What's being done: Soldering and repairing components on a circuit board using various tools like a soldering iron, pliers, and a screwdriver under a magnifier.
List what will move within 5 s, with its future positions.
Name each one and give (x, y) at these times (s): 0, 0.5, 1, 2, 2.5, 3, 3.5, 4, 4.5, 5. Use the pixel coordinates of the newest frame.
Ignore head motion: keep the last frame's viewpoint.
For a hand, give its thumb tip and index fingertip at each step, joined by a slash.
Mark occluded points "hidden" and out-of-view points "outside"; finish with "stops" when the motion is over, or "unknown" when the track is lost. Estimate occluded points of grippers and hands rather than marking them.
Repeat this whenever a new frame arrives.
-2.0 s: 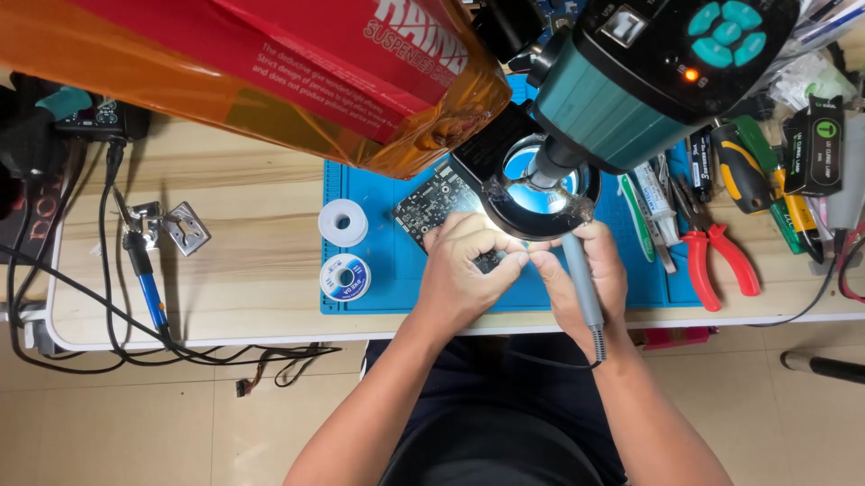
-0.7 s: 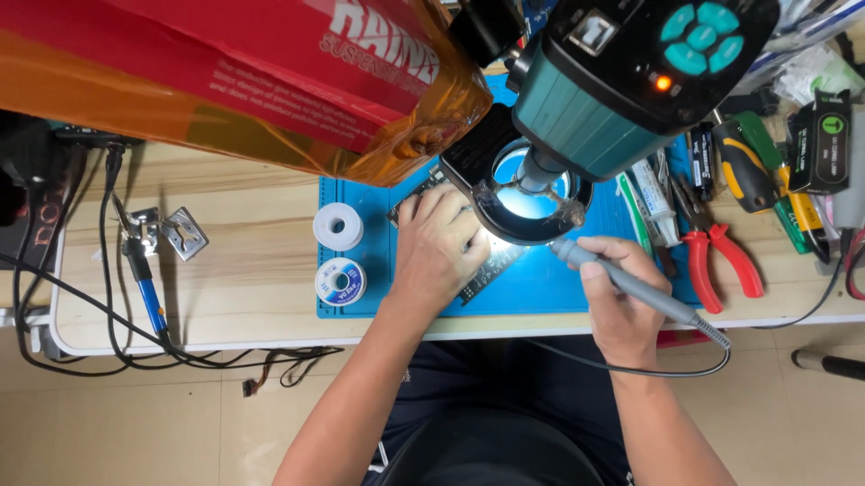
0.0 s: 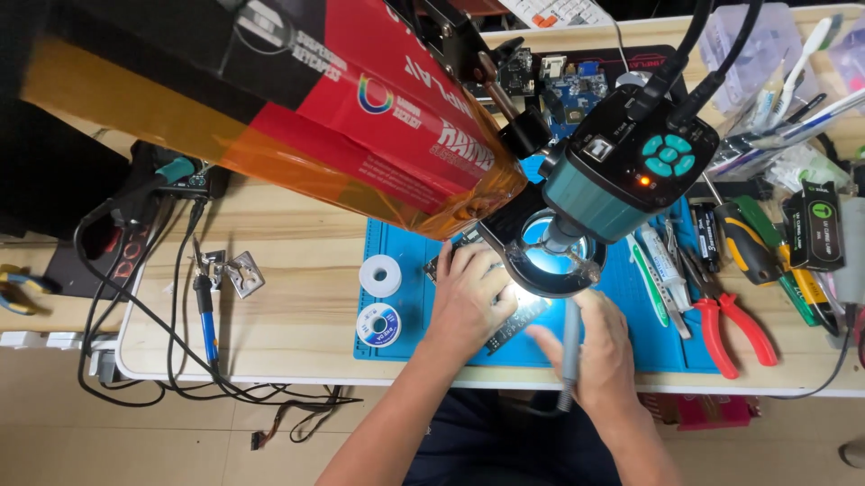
grey soldering iron: (572, 324) (590, 327) (591, 332) (621, 321) (626, 334) (635, 316) (640, 319) (638, 320) (634, 322) (628, 319)
left hand: (501, 288)/(502, 289) (502, 287)/(501, 296) (511, 283)/(499, 290) (511, 285)/(500, 288) (506, 287)/(502, 289) (513, 288)/(510, 283) (528, 297)/(529, 253) (525, 292)/(527, 265) (516, 285)/(510, 280) (514, 282)/(518, 266)
right hand: (530, 332)/(570, 295) (567, 325)/(571, 299) (555, 320)/(569, 290) (599, 319)/(606, 275) (603, 326)/(605, 298) (608, 303)/(605, 286) (613, 305)/(609, 291) (612, 307)/(608, 294) (607, 310)/(603, 296) (602, 309)/(600, 294)

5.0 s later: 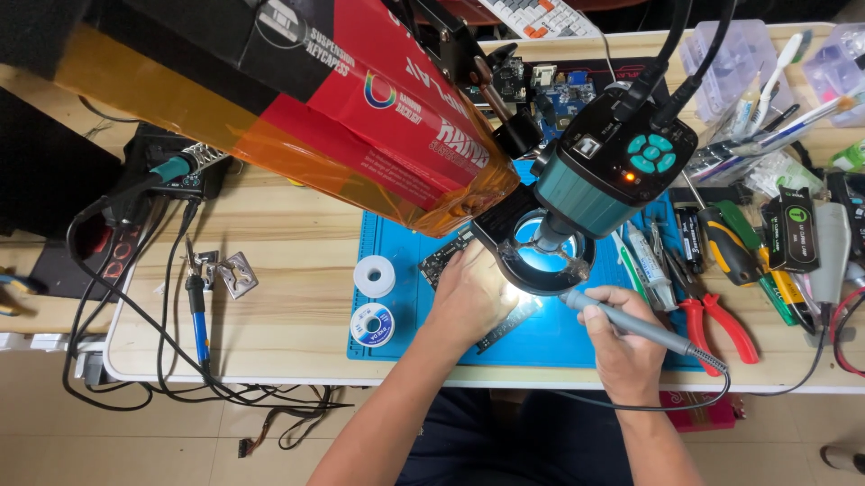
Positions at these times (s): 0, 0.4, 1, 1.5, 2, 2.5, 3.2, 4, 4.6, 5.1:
grey soldering iron: (616, 316) (622, 309) (605, 316) (598, 314) (597, 319) (593, 322) (602, 312) (613, 325) stops
left hand: (506, 281)/(510, 265) (511, 290)/(497, 288) (552, 293)/(540, 301) (556, 297)/(541, 308) (559, 301)/(557, 296) (554, 303)/(553, 302) (498, 277)/(495, 288) (498, 281)/(497, 280) (500, 285)/(501, 276) (500, 285)/(503, 273)
right hand: (591, 306)/(589, 292) (604, 302)/(605, 274) (565, 308)/(582, 289) (562, 305)/(575, 290) (560, 308)/(576, 292) (557, 308)/(571, 292) (584, 308)/(593, 264) (589, 309)/(587, 294) stops

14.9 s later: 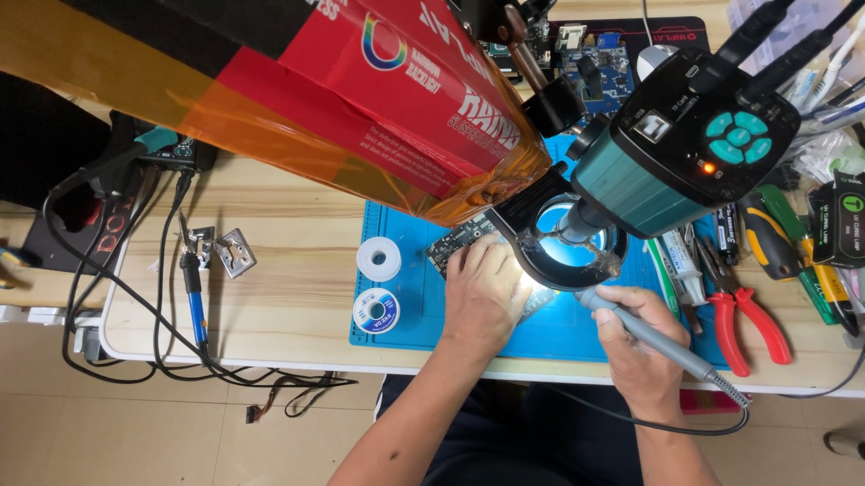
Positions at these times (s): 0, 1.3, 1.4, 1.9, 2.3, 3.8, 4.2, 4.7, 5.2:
grey soldering iron: (632, 323) (631, 323) (631, 323) (631, 323) (631, 323) (633, 323) (641, 323) (656, 320) (608, 340)
left hand: (519, 275)/(515, 271) (520, 274)/(516, 269) (518, 275)/(515, 269) (518, 275)/(516, 268) (518, 275)/(516, 267) (517, 276)/(513, 275) (517, 277)/(513, 274) (527, 292)/(527, 297) (553, 317)/(549, 323)
right hand: (603, 311)/(601, 291) (603, 311)/(601, 291) (605, 311)/(601, 289) (604, 310)/(602, 290) (603, 310)/(601, 290) (604, 311)/(602, 289) (614, 307)/(612, 285) (640, 302)/(633, 270) (561, 323)/(586, 292)

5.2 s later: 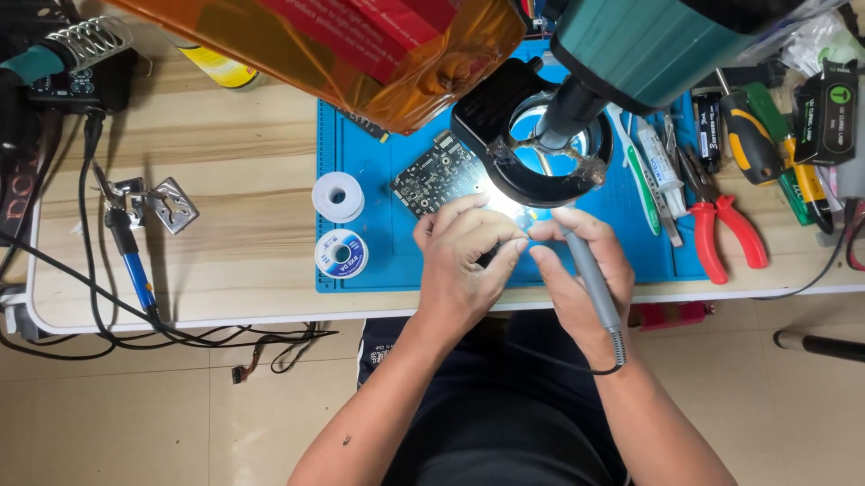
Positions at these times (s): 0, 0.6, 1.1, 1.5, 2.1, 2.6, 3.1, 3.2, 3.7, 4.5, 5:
grey soldering iron: (582, 259) (594, 256) (610, 246) (611, 240) (466, 351) (483, 372) (376, 382) (346, 376) (226, 301) (206, 218) (199, 241)
left hand: (524, 240)/(520, 247) (505, 225)/(503, 231) (486, 169)/(504, 165) (478, 175)/(496, 164) (451, 403)/(453, 366) (115, 393)/(111, 384) (74, 338)/(83, 330) (79, 336)/(88, 330) (156, 400)/(160, 395) (165, 401)/(163, 388) (131, 286)/(95, 269)
right hand: (533, 247)/(558, 210) (557, 235)/(572, 208) (576, 235)/(598, 212) (577, 238)/(601, 210) (464, 380)/(446, 358) (475, 413)/(473, 378) (370, 419)/(358, 401) (345, 410)/(325, 393) (229, 349)/(191, 309) (196, 270)/(185, 220) (193, 327)/(197, 257)

